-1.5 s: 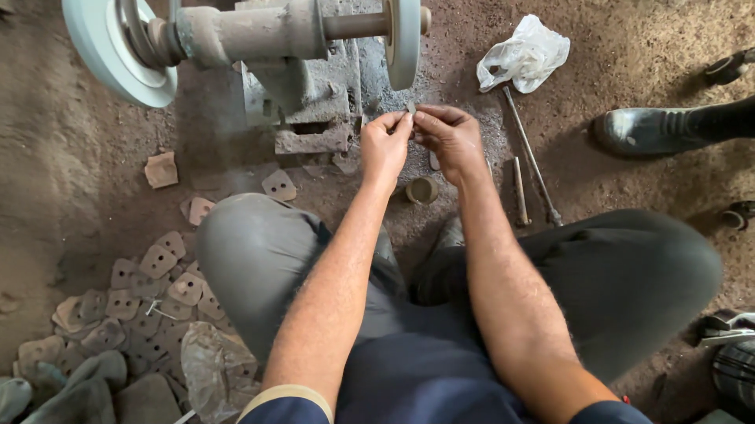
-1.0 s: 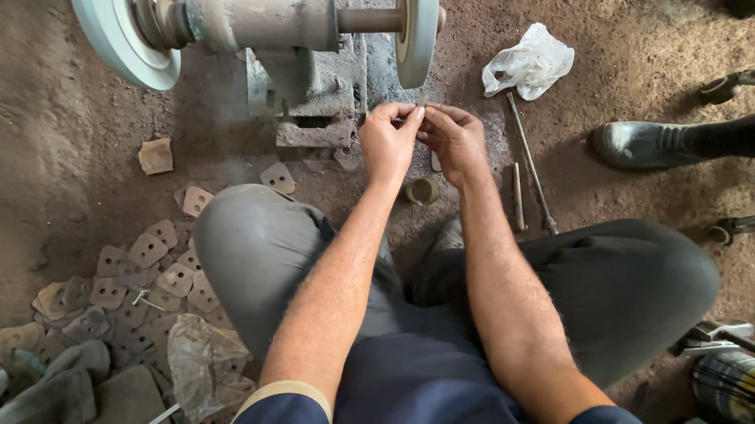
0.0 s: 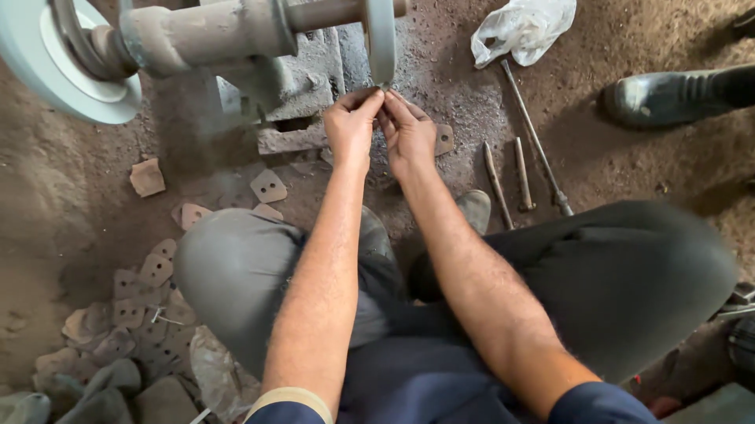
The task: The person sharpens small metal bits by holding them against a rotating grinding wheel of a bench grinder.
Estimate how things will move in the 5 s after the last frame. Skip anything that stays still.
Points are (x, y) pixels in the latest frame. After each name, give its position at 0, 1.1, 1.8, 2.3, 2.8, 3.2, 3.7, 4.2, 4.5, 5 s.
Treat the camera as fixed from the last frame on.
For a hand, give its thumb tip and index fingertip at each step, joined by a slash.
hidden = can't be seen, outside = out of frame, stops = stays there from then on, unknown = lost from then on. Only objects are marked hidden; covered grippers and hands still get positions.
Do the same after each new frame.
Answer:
small metal bit: (385, 88) (391, 82) (390, 83) (388, 84) (386, 84) (383, 81) (390, 92) (404, 126) hidden hidden
left hand: (378, 93)/(378, 89) (384, 89)/(384, 84) (385, 89)/(386, 87) (384, 91)/(385, 91) (383, 91)/(384, 92) (382, 89)/(383, 91) (385, 105)/(378, 105) (386, 124)/(384, 121) (385, 128)/(386, 126) (398, 134)/(397, 136)
right hand: (392, 99)/(389, 90) (397, 91)/(396, 84) (398, 90)/(394, 83) (397, 91)/(394, 85) (395, 91)/(393, 84) (394, 91)/(391, 83) (398, 106)/(390, 94) (409, 133)/(409, 127) (405, 171)/(415, 171) (409, 177)/(412, 178)

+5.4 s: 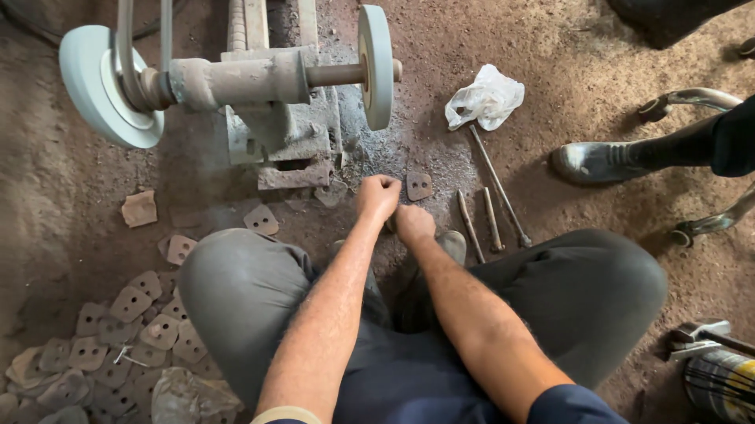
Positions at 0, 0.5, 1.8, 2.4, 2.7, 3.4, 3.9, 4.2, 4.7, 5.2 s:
left hand: (398, 182)/(397, 185) (390, 178)/(388, 182) (387, 143)/(384, 138) (389, 140)/(386, 140) (392, 140)/(387, 143) stops
right hand: (400, 220)/(401, 221) (407, 190)/(411, 187) (390, 147)/(387, 142) (391, 142)/(388, 141) stops

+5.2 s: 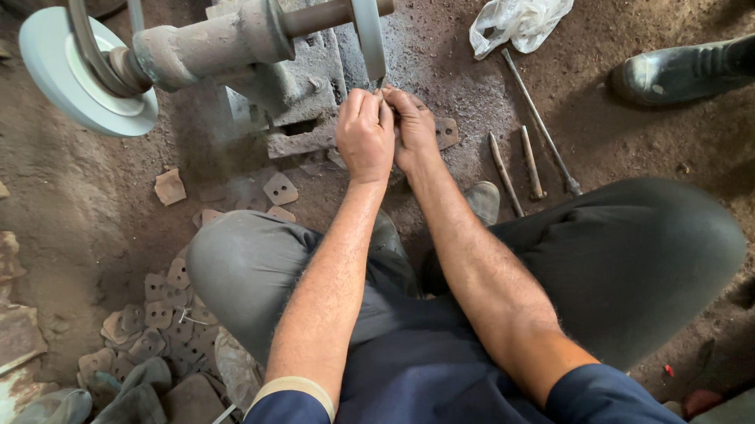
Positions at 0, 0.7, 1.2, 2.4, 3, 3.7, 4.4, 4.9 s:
small metal bit: (380, 85) (379, 85) (379, 84) (396, 102) (395, 109) (395, 117) (379, 95) (383, 83)
left hand: (385, 99)/(380, 104) (384, 98)/(380, 104) (385, 97)/(379, 102) (394, 117)/(392, 114) (399, 155)/(392, 155) (396, 130)/(392, 131) (375, 103)/(372, 95) (378, 95)/(377, 86)
right hand: (390, 92)/(386, 87) (389, 91)/(387, 88) (388, 90)/(387, 87) (404, 104)/(401, 100) (418, 173)/(422, 174) (404, 122)/(408, 119) (391, 99)/(387, 90) (389, 93)/(386, 86)

